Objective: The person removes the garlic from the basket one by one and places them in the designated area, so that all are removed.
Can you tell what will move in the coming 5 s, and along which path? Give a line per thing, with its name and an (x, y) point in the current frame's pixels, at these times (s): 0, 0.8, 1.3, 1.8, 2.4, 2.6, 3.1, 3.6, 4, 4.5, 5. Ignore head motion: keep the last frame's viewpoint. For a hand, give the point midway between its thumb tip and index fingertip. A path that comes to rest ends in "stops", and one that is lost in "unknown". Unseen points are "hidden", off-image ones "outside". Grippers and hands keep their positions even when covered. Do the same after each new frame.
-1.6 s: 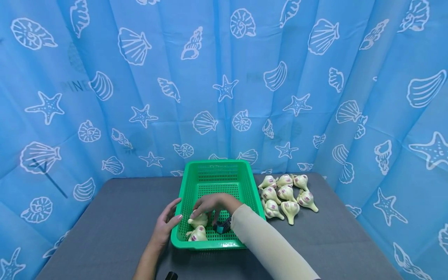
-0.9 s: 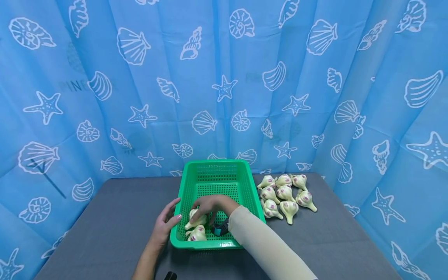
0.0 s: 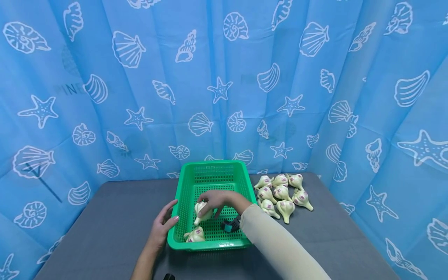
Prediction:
white garlic bulb: (203, 211) (215, 197) (226, 191) (244, 181) (266, 179) (274, 181) (289, 187) (301, 193) (304, 201) (305, 210) (305, 212)
right hand: (201, 211) (216, 199) (227, 191) (245, 180) (268, 178) (276, 180) (291, 186) (303, 193) (307, 199) (308, 208) (308, 211)

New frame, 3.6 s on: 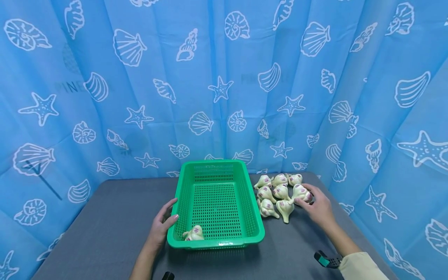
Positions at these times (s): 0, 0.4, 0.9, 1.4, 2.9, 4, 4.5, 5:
white garlic bulb: (301, 193) (304, 200) (305, 210) stops
right hand: (302, 192) (306, 199) (307, 208) (307, 211) (313, 201) (291, 178) (269, 174) (250, 172)

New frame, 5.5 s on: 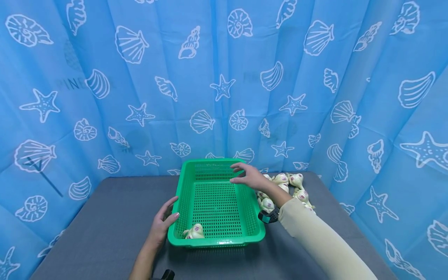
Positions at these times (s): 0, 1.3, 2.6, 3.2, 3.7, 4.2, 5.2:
white garlic bulb: (196, 232) (196, 232) (196, 232) (201, 231) (205, 229) (214, 217) (236, 185)
right hand: (234, 174) (209, 206) (200, 230) (199, 233) (204, 230) (212, 217) (235, 182)

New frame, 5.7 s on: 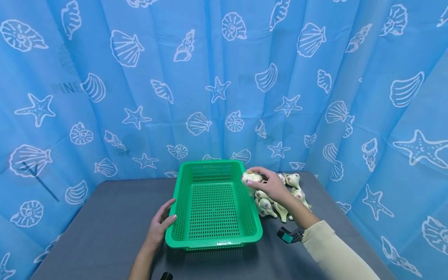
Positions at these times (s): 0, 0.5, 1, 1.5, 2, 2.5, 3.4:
white garlic bulb: (252, 180) (265, 188) (269, 204) (270, 217) (269, 222) (270, 223) (271, 226)
right hand: (253, 177) (266, 185) (270, 200) (270, 214) (268, 221) (269, 220) (282, 215)

